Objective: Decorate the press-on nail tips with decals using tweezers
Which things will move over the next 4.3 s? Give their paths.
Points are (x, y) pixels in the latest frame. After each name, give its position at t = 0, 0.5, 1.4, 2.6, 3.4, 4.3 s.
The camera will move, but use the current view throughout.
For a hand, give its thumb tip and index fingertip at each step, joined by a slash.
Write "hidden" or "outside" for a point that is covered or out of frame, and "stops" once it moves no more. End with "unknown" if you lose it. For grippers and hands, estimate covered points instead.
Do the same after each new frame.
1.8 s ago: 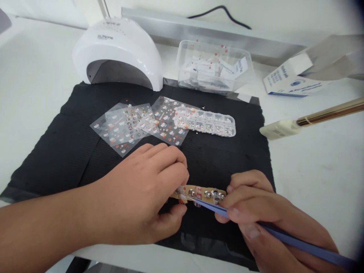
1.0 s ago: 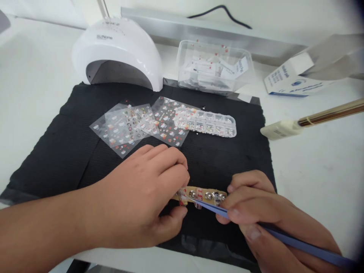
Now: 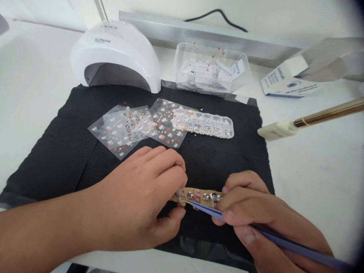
purple tweezers: (273, 237) (246, 224) (215, 208) (212, 215) (211, 212) (211, 211)
left hand: (174, 197)/(175, 195) (175, 201)/(177, 202) (176, 194)/(181, 208) (172, 197)/(176, 212) (176, 190)/(181, 206) (168, 187)/(173, 201)

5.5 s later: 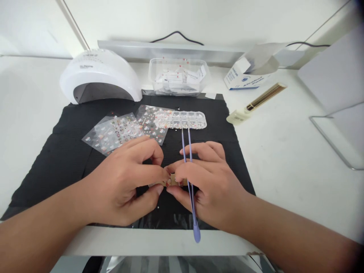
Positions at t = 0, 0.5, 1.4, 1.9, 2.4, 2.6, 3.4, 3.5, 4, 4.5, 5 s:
purple tweezers: (191, 184) (190, 184) (312, 159) (264, 136) (267, 135) (275, 144) (247, 176) (239, 175) (234, 180) (236, 181) (254, 174)
left hand: (157, 179)/(162, 190) (159, 180)/(159, 193) (161, 179)/(167, 185) (160, 182)/(165, 188) (144, 160)/(151, 164) (148, 163)/(158, 166) (208, 172)/(214, 182) (208, 168)/(217, 179) (203, 169)/(213, 180) (201, 170)/(209, 184) (179, 140)/(218, 130)

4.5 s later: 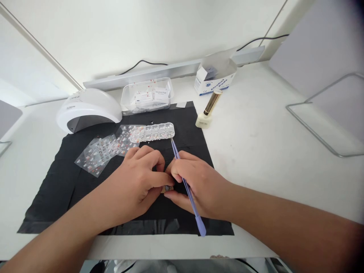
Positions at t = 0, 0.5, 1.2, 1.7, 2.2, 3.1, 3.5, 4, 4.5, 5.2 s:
purple tweezers: (187, 186) (198, 178) (211, 156) (189, 134) (174, 141) (173, 143) (173, 146) (164, 159) (154, 181) (151, 181)
clear sheet of white and red cartoon decals: (129, 140) (129, 140) (129, 140) (129, 140) (129, 140) (130, 141) (122, 139) (115, 142) (119, 157) (122, 162)
left hand: (160, 178)/(171, 191) (122, 159)/(141, 149) (111, 139)/(117, 131) (116, 138)/(114, 129) (120, 139)/(114, 129) (124, 146)/(120, 123) (116, 141)/(114, 131) (110, 144)/(105, 133) (112, 158)/(109, 150) (115, 163)/(114, 154)
right hand: (169, 188)/(183, 185) (176, 178)/(191, 180) (205, 148)/(181, 142) (153, 127)/(156, 117) (155, 142)/(156, 136) (156, 142)/(154, 137) (159, 145)/(153, 140) (156, 158)/(138, 151) (147, 181)/(122, 180) (149, 182)/(118, 172)

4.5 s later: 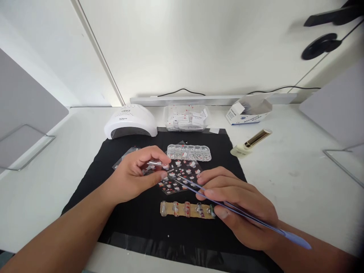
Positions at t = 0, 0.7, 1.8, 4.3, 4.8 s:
clear sheet of white and red cartoon decals: (179, 174) (180, 179) (179, 182) stops
left hand: (166, 172)/(169, 165) (170, 178)/(173, 170) (173, 178)/(180, 174) (172, 182)/(177, 180) (173, 183)/(178, 181)
right hand: (212, 205)/(201, 200) (218, 206)/(200, 192) (222, 206)/(205, 191) unknown

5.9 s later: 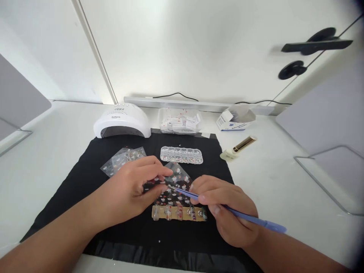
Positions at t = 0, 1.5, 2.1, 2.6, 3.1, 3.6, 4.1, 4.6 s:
purple tweezers: (225, 207) (226, 208) (224, 207) (225, 186) (226, 198) stops
left hand: (162, 181)/(173, 177) (163, 184)/(169, 190) (164, 176)/(164, 179) (154, 157)/(156, 154) (162, 183)/(168, 178) (164, 188)/(171, 183) stops
right hand: (212, 205)/(197, 204) (212, 208)/(199, 204) (212, 209)/(195, 199) (215, 180)/(204, 176) (217, 199)/(205, 193) (218, 198)/(206, 193) stops

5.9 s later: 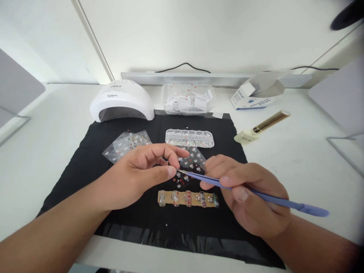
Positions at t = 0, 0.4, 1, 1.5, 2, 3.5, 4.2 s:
purple tweezers: (250, 191) (252, 193) (251, 193) (252, 193) (251, 192) (224, 196) (216, 198)
left hand: (178, 167)/(175, 171) (176, 166)/(175, 173) (174, 172)/(177, 172) (175, 174)/(177, 173) (176, 175)/(177, 175) (162, 211)/(164, 192) (162, 206)/(161, 197)
right hand: (236, 190)/(222, 185) (236, 190)/(225, 186) (237, 190)/(227, 187) (237, 190)/(225, 186) (237, 190)/(223, 186) (204, 196)/(194, 199) (203, 195)/(191, 200)

